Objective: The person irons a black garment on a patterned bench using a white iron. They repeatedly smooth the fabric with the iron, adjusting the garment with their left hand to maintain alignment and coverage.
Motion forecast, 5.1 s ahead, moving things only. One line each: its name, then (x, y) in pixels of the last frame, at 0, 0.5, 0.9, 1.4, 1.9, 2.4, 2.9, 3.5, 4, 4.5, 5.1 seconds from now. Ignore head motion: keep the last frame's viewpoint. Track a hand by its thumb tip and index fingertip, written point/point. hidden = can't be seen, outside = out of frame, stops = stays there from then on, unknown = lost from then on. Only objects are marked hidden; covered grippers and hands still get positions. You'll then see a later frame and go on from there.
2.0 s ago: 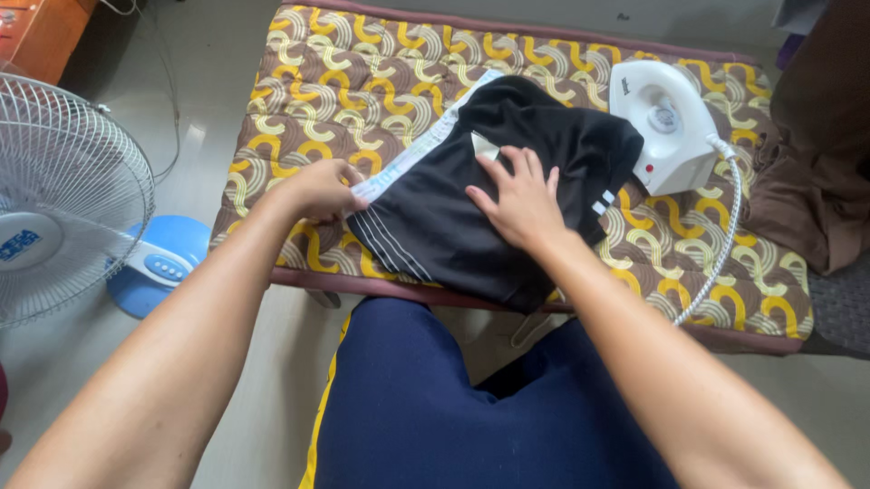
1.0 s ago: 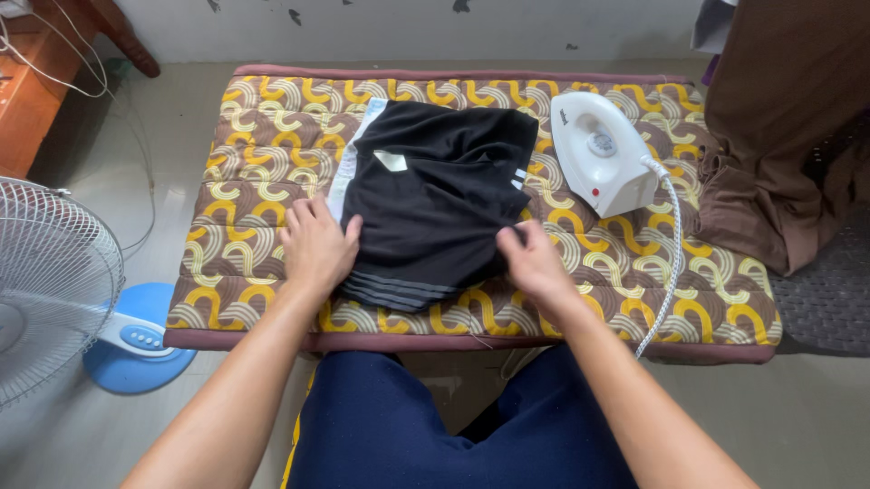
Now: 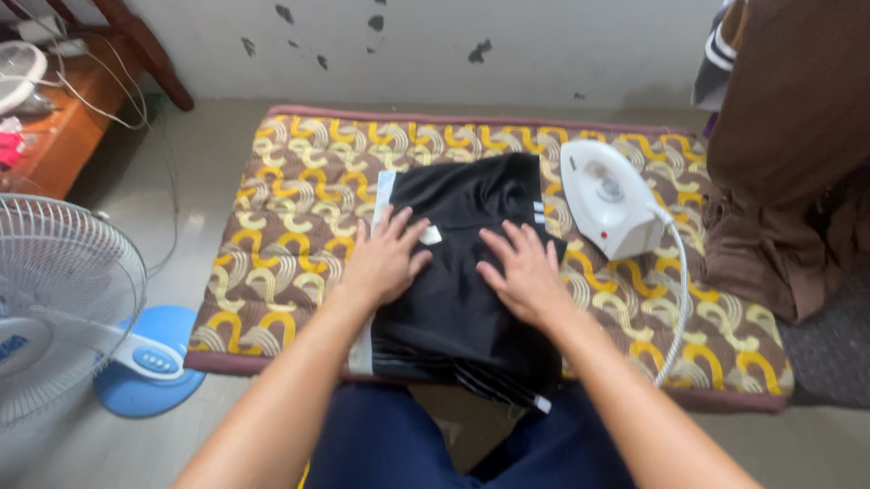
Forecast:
black shorts with pale waistband: (459, 272) (465, 270) (460, 264) (470, 244) (467, 270) (471, 253) (464, 267) (475, 262) (488, 249) (474, 259) (484, 257)
white iron: (609, 197) (609, 197) (591, 208) (442, 302) (602, 298) (473, 292) (558, 307) (636, 244) (610, 280) (557, 310) (632, 324)
left hand: (429, 256)/(422, 217) (423, 265)/(413, 227) (413, 275)/(405, 240) (383, 337)/(383, 248) (391, 334)/(387, 243) (388, 334)/(396, 237) (384, 329)/(395, 232) (521, 321)/(538, 272) (500, 271)/(502, 229) (421, 337)/(415, 247) (415, 347)/(414, 247)
right hand: (482, 268)/(491, 234) (605, 187)/(658, 144) (591, 190)/(607, 177) (423, 267)/(414, 233) (592, 260)/(593, 230) (456, 253)/(450, 217) (549, 264)/(548, 229) (621, 210)/(622, 174) (591, 237)/(588, 193) (546, 271)/(539, 234) (617, 279)/(616, 240)

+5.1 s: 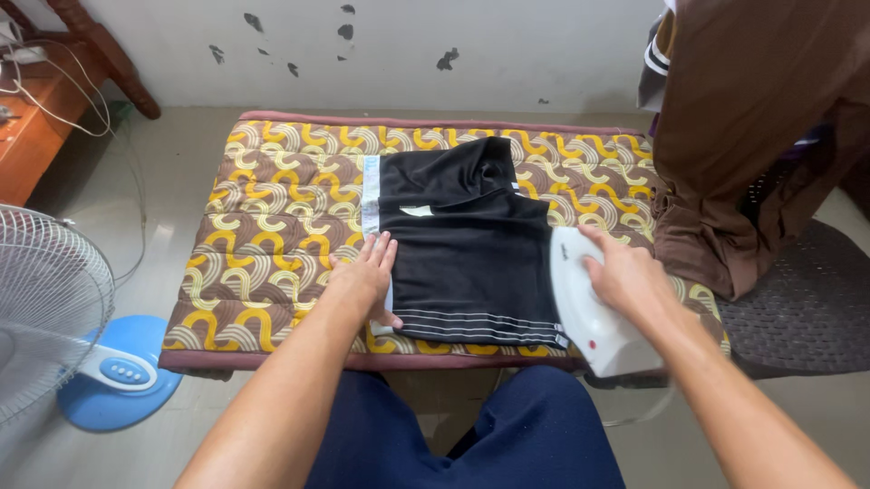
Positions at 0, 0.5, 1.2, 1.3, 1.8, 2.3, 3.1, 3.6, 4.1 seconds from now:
white iron: (598, 302) (572, 292) (574, 271) (577, 267) (526, 305) (564, 315) (566, 301) (573, 269) (624, 330)
right hand: (583, 259)/(582, 223) (559, 255)/(560, 222) (566, 236)/(567, 204) (568, 236)/(567, 205) (509, 285)/(473, 258) (548, 311)/(516, 281) (554, 267)/(556, 229) (562, 234)/(568, 201) (603, 290)/(588, 250)

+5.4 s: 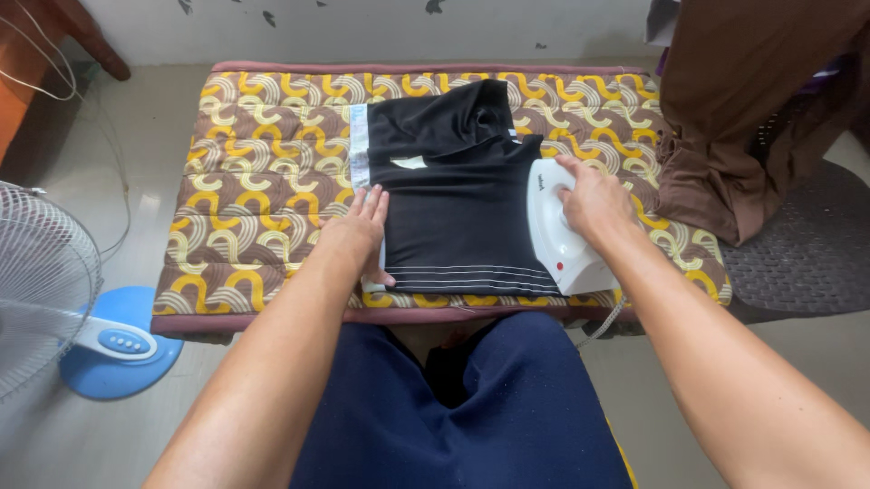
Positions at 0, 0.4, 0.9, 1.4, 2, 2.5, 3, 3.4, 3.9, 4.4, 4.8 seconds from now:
white iron: (568, 227) (595, 269) (485, 262) (520, 257) (551, 263) (474, 258) (585, 268) (478, 254) (597, 261) (480, 261) (561, 259)
right hand: (555, 195)/(558, 159) (568, 244)/(549, 203) (451, 256)/(449, 220) (486, 251)/(480, 216) (520, 255)/(513, 225) (442, 254)/(441, 216) (548, 254)/(546, 220) (443, 250)/(443, 213) (569, 248)/(570, 214) (445, 256)/(443, 220) (537, 255)/(529, 220)

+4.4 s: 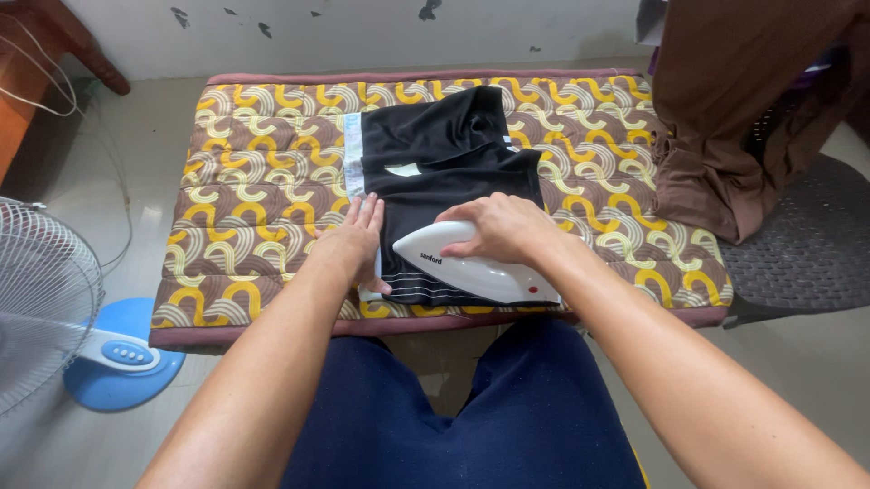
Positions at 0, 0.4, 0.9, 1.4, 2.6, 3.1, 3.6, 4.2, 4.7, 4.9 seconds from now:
white iron: (476, 262) (557, 259) (490, 267) (579, 269) (577, 259) (531, 274) (579, 259) (561, 268) (532, 266) (498, 272)
right hand: (441, 257)/(439, 222) (533, 255)/(525, 220) (455, 267)/(451, 230) (553, 265)/(540, 230) (548, 261)/(537, 222) (505, 269)/(495, 234) (551, 256)/(541, 218) (536, 266)/(527, 229) (504, 265)/(492, 229) (469, 273)/(459, 238)

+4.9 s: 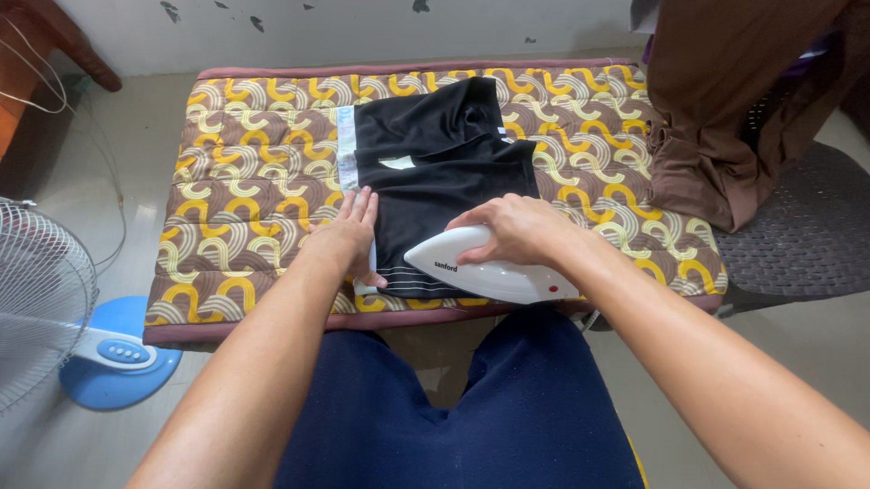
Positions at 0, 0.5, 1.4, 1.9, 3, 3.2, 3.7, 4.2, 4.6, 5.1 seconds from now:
black shorts with pale waistband: hidden hidden (436, 193) (436, 190) (434, 191) (433, 191) (434, 192) (442, 196) (449, 212) (440, 244)
white iron: (492, 265) (616, 259) (540, 247) (544, 231) (581, 229) (506, 216) (507, 236) (669, 250) (647, 232) (432, 169)
right hand: (463, 266)/(452, 232) (587, 251)/(580, 216) (519, 207)/(514, 174) (523, 186)/(515, 149) (555, 187)/(551, 153) (489, 172)/(481, 137) (485, 195)/(479, 166) (646, 210)/(645, 173) (629, 188)/(629, 151) (411, 125)/(409, 92)

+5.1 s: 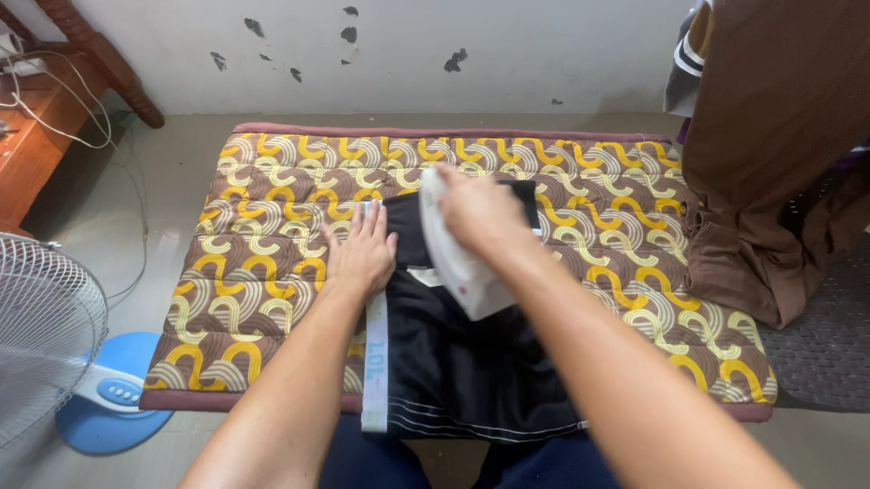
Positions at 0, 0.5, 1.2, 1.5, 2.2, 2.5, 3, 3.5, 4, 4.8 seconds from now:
black shorts with pale waistband: (462, 319) (474, 311) (462, 318) (474, 312) (470, 315) (476, 310) (474, 307) (483, 307) (475, 311) (471, 308)
white iron: (462, 247) (586, 252) (454, 262) (553, 254) (473, 257) (534, 257) (615, 258) (545, 237) (558, 264) (575, 259)
right hand: (444, 202)/(445, 167) (569, 210)/(566, 181) (440, 220)/(429, 195) (538, 213)/(538, 185) (455, 215)/(452, 183) (520, 216)/(517, 187) (594, 225)/(588, 189) (531, 195)/(532, 165) (540, 223)/(540, 191) (557, 219)/(556, 188)

